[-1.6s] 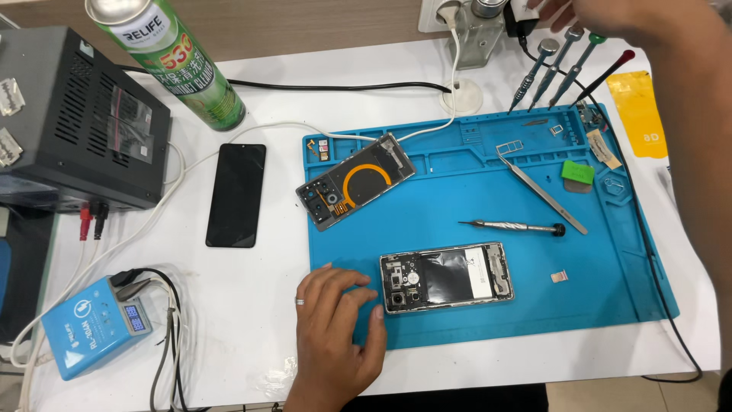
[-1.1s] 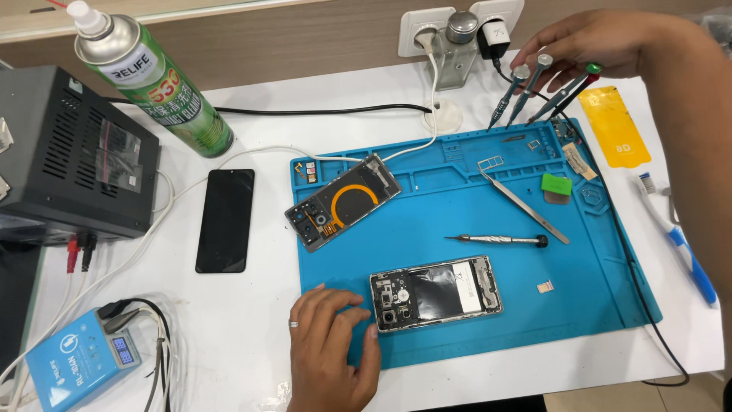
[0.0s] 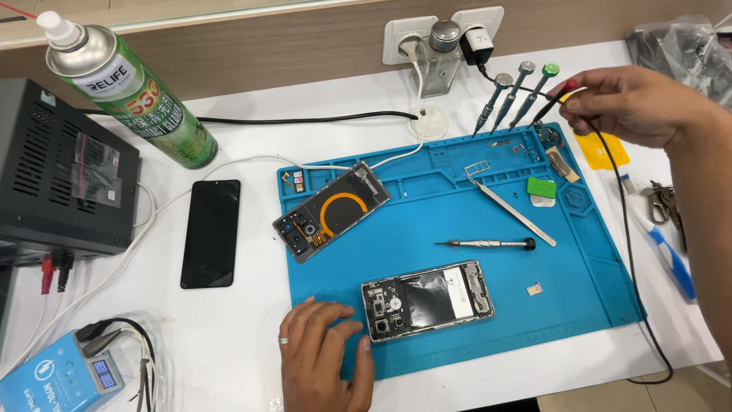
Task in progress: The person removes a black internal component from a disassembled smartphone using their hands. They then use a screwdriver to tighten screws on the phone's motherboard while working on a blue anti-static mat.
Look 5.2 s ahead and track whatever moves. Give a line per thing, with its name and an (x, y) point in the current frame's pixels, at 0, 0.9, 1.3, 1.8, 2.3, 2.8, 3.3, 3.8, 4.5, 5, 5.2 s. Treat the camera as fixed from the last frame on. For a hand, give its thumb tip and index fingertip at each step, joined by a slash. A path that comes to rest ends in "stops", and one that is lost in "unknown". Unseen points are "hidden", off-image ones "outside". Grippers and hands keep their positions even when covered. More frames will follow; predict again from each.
black charging cable: (621, 189) (610, 202) (622, 211) (623, 226) (604, 171) (601, 186) (592, 188) (587, 194) stops
left hand: (363, 336)/(363, 333) (367, 338)/(365, 335) (377, 336)/(375, 335) (379, 337)/(374, 331) (377, 337)/(371, 331) (378, 339)/(370, 329) (378, 335)/(370, 327) (379, 330)/(374, 322) (393, 335)/(373, 293) (394, 328)/(362, 288) (394, 330)/(340, 282)
right hand: (570, 108)/(551, 103) (566, 124)/(556, 132) (606, 188)/(596, 198) (589, 150)/(575, 155) (573, 158)/(570, 118) (590, 193)/(580, 176) (571, 160)/(564, 152) (572, 148)/(580, 120) (403, 308)/(392, 276) (394, 301)/(395, 278) (392, 292)/(397, 284)

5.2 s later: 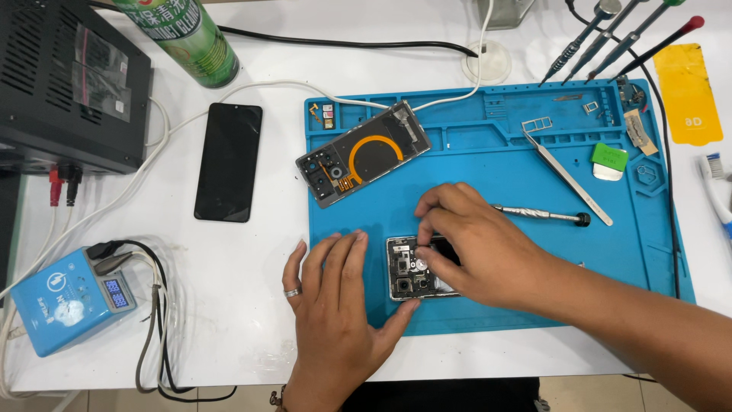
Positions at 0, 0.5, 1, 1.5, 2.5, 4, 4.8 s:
left hand: (417, 296)/(365, 237) (418, 296)/(372, 240) (418, 297)/(394, 254) (420, 299)/(396, 258) (415, 296)/(404, 258) (402, 301)/(403, 297) (420, 298)/(398, 248)
right hand: (418, 255)/(424, 247) (423, 253)/(421, 241) (442, 239)/(410, 210) (435, 236)/(402, 216) (426, 264)/(413, 238) (424, 269)/(410, 240) (425, 270)/(409, 241)

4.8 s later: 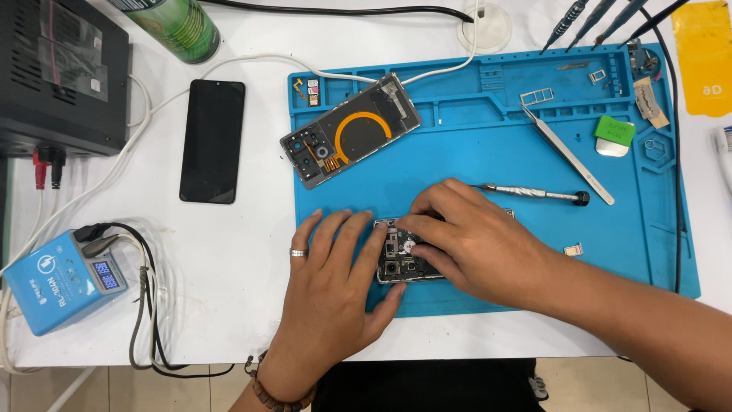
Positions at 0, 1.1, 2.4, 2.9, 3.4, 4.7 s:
opened smartphone body: (432, 247) (424, 250) (425, 248) (437, 251) (445, 256) (447, 253)
black motherboard cover with graphite sheet: (414, 246) (412, 244) (414, 244) (418, 248) (426, 256) (426, 251)
left hand: (407, 280)/(384, 229) (406, 278)/(385, 226) (413, 277)/(395, 225) (414, 279)/(395, 233) (417, 279)/(400, 246) (415, 288)/(396, 223)
right hand: (414, 252)/(397, 222) (418, 245)/(402, 219) (416, 242)/(404, 225) (424, 237)/(411, 205) (426, 234)/(427, 232) (433, 225)/(425, 217)

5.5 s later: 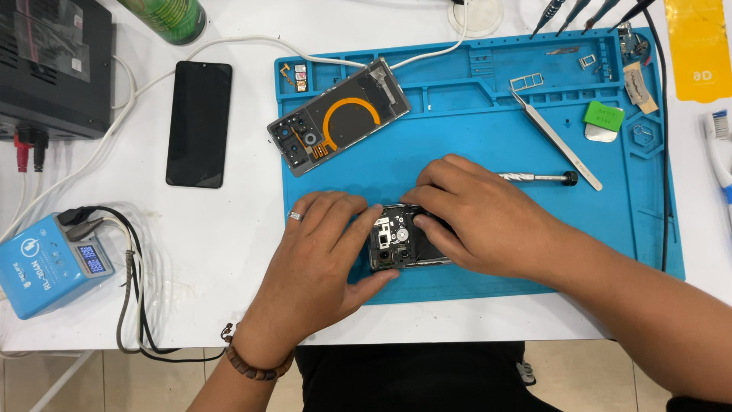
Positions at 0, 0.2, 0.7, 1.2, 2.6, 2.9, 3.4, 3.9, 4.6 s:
left hand: (401, 274)/(380, 212) (404, 273)/(382, 214) (403, 274)/(386, 215) (395, 268)/(387, 214) (384, 270)/(373, 257) (383, 269)/(372, 256) (384, 269)/(376, 232) (385, 269)/(386, 210) (384, 274)/(383, 217)
right hand: (416, 222)/(403, 204) (417, 224)/(403, 202) (408, 226)/(406, 211) (410, 229)/(402, 222) (405, 256)/(394, 209) (410, 260)/(393, 212) (411, 258)/(393, 211) (414, 258)/(394, 213) (408, 223)/(402, 210)

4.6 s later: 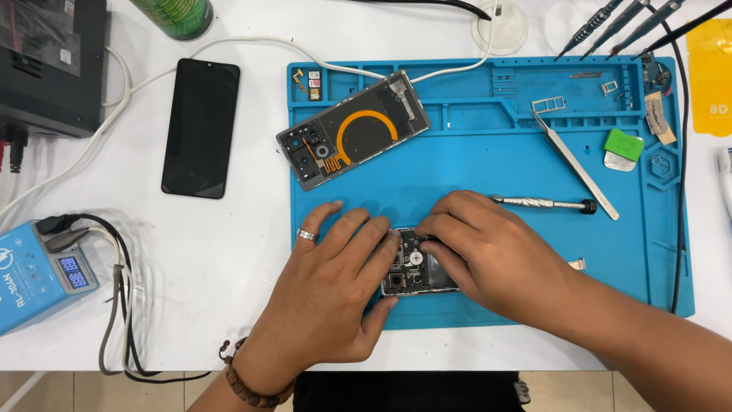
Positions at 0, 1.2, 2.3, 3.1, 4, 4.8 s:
opened smartphone body: (439, 263) (440, 264) (457, 268) (465, 276) (466, 276) (458, 264)
black motherboard cover with graphite sheet: (422, 260) (422, 258) (433, 266) (445, 276) (449, 281) (442, 268)
left hand: (399, 301)/(399, 240) (403, 296)/(407, 237) (410, 299)/(420, 245) (419, 259)/(427, 246) (438, 267)/(443, 250) (407, 255)/(420, 205)
right hand: (424, 246)/(418, 232) (418, 241)/(418, 235) (440, 246)/(437, 240) (453, 258)/(449, 250) (449, 263)/(457, 260) (451, 261)/(461, 250)

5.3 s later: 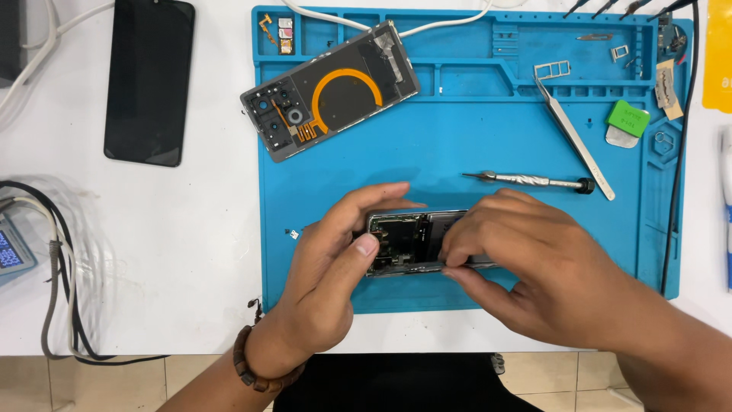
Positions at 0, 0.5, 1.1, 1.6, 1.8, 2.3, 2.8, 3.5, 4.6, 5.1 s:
black motherboard cover with graphite sheet: (421, 264) (430, 242) (494, 183) (483, 158) (477, 161) (470, 166) (472, 166) (468, 161) stops
left hand: (372, 235)/(404, 185) (379, 243)/(407, 190) (400, 270)/(399, 177) (411, 282)/(405, 180) (401, 274)/(394, 188) (389, 243)/(393, 240) (392, 242)/(394, 247) (384, 258)/(386, 255) (389, 255)/(393, 250) (384, 268)/(380, 243)
right hand: (446, 269)/(454, 269) (447, 243)/(441, 209) (517, 185)/(525, 138) (480, 179)/(480, 135) (456, 209)/(475, 135) (458, 204)/(470, 139) (458, 204)/(471, 139) (440, 238)/(443, 199) (415, 256)/(404, 244) (459, 211)/(492, 117)

